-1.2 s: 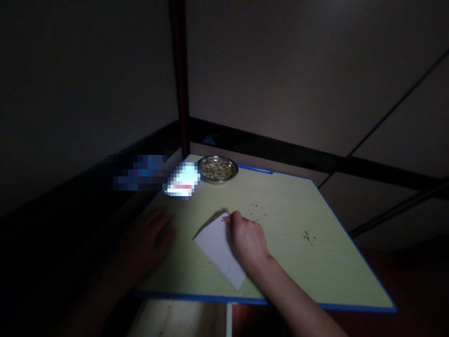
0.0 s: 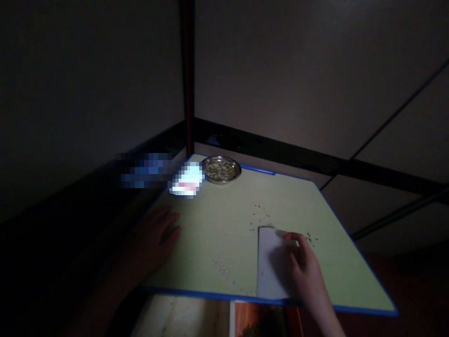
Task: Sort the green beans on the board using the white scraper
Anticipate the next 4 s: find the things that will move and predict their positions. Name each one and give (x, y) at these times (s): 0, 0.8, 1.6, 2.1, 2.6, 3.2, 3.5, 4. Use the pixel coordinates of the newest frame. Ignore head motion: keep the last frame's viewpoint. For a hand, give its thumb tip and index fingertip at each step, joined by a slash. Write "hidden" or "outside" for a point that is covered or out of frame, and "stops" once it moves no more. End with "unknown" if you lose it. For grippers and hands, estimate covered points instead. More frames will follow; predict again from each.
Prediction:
white scraper card: (276, 263) (254, 243) (253, 272) (231, 240) (213, 256) (207, 262) (206, 266) (203, 240)
left hand: (177, 229)/(177, 217) (174, 216)/(177, 206) (234, 240)/(250, 233) (239, 242)/(227, 225) (224, 257)/(211, 238) (218, 261)/(203, 244) (218, 265)/(200, 246) (207, 237)/(193, 234)
right hand: (288, 251)/(284, 241) (267, 228)/(270, 211) (269, 245)/(263, 253) (312, 256)/(311, 242) (306, 258)/(302, 249) (306, 258)/(301, 253) stops

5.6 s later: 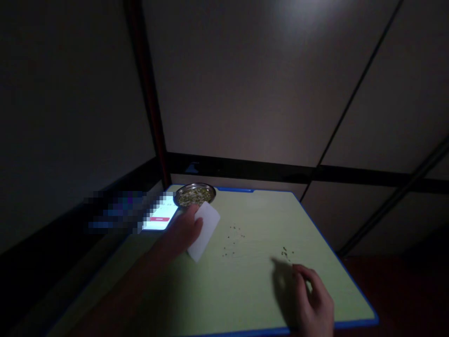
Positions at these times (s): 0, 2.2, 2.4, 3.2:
white scraper card: (201, 230) (315, 277) (308, 273) (300, 286)
small cluster of green beans: (286, 254) (281, 251) (279, 253) (264, 262)
right hand: (297, 277)/(293, 272) (322, 273)/(319, 249) (314, 270)/(312, 246) (311, 282)/(307, 255)

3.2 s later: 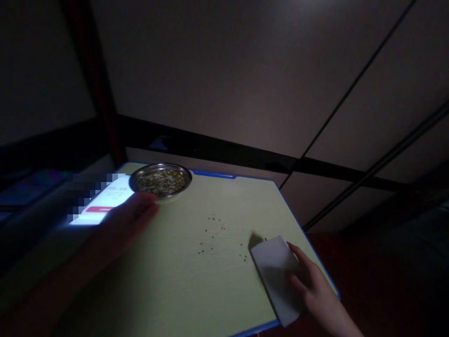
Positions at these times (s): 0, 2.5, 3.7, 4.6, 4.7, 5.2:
white scraper card: (280, 278) (292, 280) (267, 290) (311, 261) (302, 260) (282, 280)
small cluster of green beans: (244, 255) (251, 262) (235, 255) (264, 265) (264, 265) hidden
left hand: (159, 206)/(156, 201) (158, 209)/(156, 213) stops
right hand: (292, 275)/(288, 247) (303, 266)/(296, 243) (281, 281)/(281, 255) (322, 251)/(319, 248) (312, 244)/(309, 243) (296, 266)/(293, 242)

